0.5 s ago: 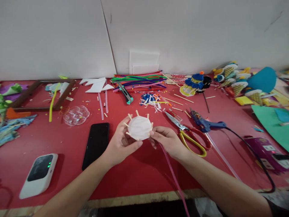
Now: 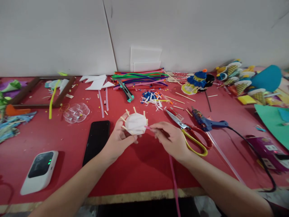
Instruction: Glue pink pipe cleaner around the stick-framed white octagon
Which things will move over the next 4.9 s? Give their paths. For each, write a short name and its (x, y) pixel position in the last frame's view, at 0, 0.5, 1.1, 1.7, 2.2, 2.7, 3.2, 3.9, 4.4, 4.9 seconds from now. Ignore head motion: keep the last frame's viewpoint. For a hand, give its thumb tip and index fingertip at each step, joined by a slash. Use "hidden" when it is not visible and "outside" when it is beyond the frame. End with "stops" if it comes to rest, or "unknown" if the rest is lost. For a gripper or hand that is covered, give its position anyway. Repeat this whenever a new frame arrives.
white octagon with wooden sticks: (136, 124) (139, 123) (138, 123) (139, 123) (139, 123) (137, 121) (134, 119) (128, 116) stops
pink pipe cleaner: (171, 163) (174, 168) (173, 169) (174, 168) (175, 170) (171, 168) (169, 162) (165, 161) (166, 165) (166, 165)
blue hot glue gun: (205, 122) (205, 122) (205, 122) (205, 122) (205, 122) (205, 122) (205, 122) (205, 122) (218, 116) (196, 121)
left hand: (139, 136)/(129, 113) (140, 134)/(132, 116) (141, 133)/(130, 116) (142, 134)/(131, 117) (143, 135)/(131, 115) (141, 133)/(128, 112) (138, 130)/(129, 112) (134, 128)/(119, 109) stops
right hand: (154, 130)/(149, 129) (150, 138)/(143, 138) (151, 140)/(145, 140) (150, 140)/(145, 140) (149, 141)/(144, 142) (148, 140)/(145, 141) (146, 136)/(150, 141) (191, 111)/(190, 107) (215, 123)/(214, 117) (180, 124)/(179, 123)

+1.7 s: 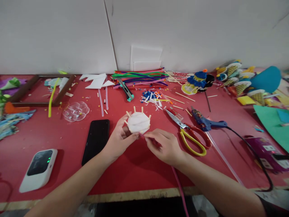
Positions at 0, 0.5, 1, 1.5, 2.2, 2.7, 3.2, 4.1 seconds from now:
white octagon with wooden sticks: (138, 122) (138, 123) (136, 120) (133, 118) (128, 115) (128, 117) stops
pink pipe cleaner: (173, 168) (174, 169) (170, 167) (168, 161) (164, 160) (165, 165) stops
blue hot glue gun: (204, 122) (204, 122) (204, 122) (204, 122) (204, 122) (217, 117) (195, 120) (163, 137)
left hand: (141, 133)/(131, 116) (142, 134)/(130, 114) (140, 132)/(128, 112) (137, 129)/(128, 111) (134, 127)/(119, 108) (133, 128)/(120, 109) (134, 127)/(121, 109) (136, 129)/(122, 109)
right hand: (149, 139)/(144, 139) (148, 140)/(144, 141) (147, 139)/(145, 140) (145, 135)/(149, 141) (190, 111)/(190, 107) (214, 123)/(214, 117) (179, 124)/(178, 123) (164, 140)/(162, 137)

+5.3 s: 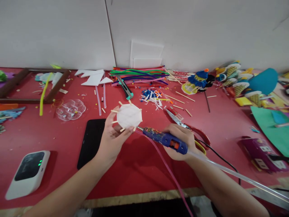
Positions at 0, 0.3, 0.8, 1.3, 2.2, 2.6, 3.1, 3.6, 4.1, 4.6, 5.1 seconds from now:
pink pipe cleaner: (167, 165) (166, 165) (166, 165) (166, 164) (166, 164) (166, 164) (166, 165) (166, 165) (165, 166) (166, 171) (163, 167)
blue hot glue gun: (166, 139) (170, 136) (164, 140) (165, 140) (168, 137) (167, 136) (168, 136) (168, 135) (168, 135) (159, 128) (159, 125)
right hand: (166, 142)/(164, 139) (168, 139)/(167, 135) (165, 142)/(163, 139) (165, 142)/(164, 138) (168, 140)/(167, 137) (169, 140)/(168, 136) (169, 139)/(169, 136) (169, 138)/(169, 136) (168, 137)/(166, 133) (171, 131)/(163, 121) (148, 143)/(146, 141)

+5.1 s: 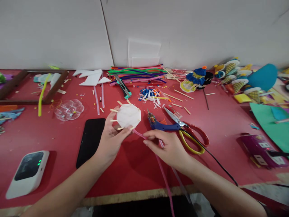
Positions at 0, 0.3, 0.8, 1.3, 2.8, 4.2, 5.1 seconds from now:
white octagon with wooden sticks: (129, 116) (133, 120) (134, 119) (141, 122) (132, 119) (133, 120) (134, 121)
pink pipe cleaner: (160, 165) (174, 145) (171, 172) (146, 141) (138, 132) stops
left hand: (134, 128)/(121, 109) (137, 131)/(124, 112) (133, 131)/(134, 122) (139, 138)/(133, 120) (139, 130)/(123, 113) (139, 131)/(124, 114) (140, 131)/(125, 116)
right hand: (146, 141)/(144, 139) (154, 130)/(153, 132) (147, 143)/(148, 145) (149, 146)/(147, 149) (147, 140)/(136, 137) (145, 141)/(138, 137) (146, 141)/(140, 136)

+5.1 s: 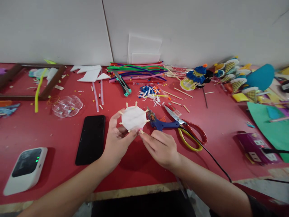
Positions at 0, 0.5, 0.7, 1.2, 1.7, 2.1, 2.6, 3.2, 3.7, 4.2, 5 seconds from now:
pink pipe cleaner: (139, 131) (141, 131) (140, 128) (156, 168) (157, 169) (155, 168) (155, 169) (155, 167) (150, 158) stops
left hand: (140, 129)/(124, 113) (140, 127)/(127, 113) (138, 129)/(120, 111) (141, 133)/(126, 120) (144, 135)/(131, 126) (141, 134)/(126, 119) (141, 135)/(131, 124) (141, 137)/(126, 117) (141, 130)/(129, 113) (142, 132)/(127, 114) (145, 134)/(130, 111)
right hand: (146, 138)/(139, 134) (145, 139)/(142, 139) (143, 138)/(143, 138) (142, 135)/(144, 139) (143, 137)/(147, 141) (144, 136)/(146, 140) (143, 136)/(146, 142) (142, 134)/(145, 141) (147, 137)/(143, 136) (148, 136)/(142, 135) (149, 137)/(143, 137)

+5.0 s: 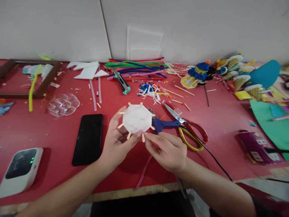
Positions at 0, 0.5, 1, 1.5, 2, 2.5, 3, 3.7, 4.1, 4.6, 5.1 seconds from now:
white octagon with wooden sticks: (137, 119) (135, 118) (137, 118) (137, 119) (137, 120) (138, 122) (139, 124) (142, 119) stops
pink pipe cleaner: (149, 160) (153, 159) (163, 159) (164, 159) (168, 159) (173, 159) (178, 159) (171, 157) (168, 157) (167, 155) (166, 154)
left hand: (143, 134)/(128, 109) (140, 130)/(125, 108) (142, 133)/(128, 108) (142, 136)/(129, 107) (141, 134)/(131, 107) (142, 136)/(134, 110) (140, 140)/(138, 116) (141, 135)/(132, 107) (143, 136)/(133, 106) (142, 136)/(131, 107) (140, 137)/(132, 110)
right hand: (148, 137)/(142, 137) (149, 136)/(144, 135) (151, 131)/(151, 133) (150, 133)/(151, 133) (152, 131)/(152, 131) (152, 132)/(154, 130) (150, 137)/(152, 124) (150, 133)/(153, 124) (149, 135)/(152, 127) stops

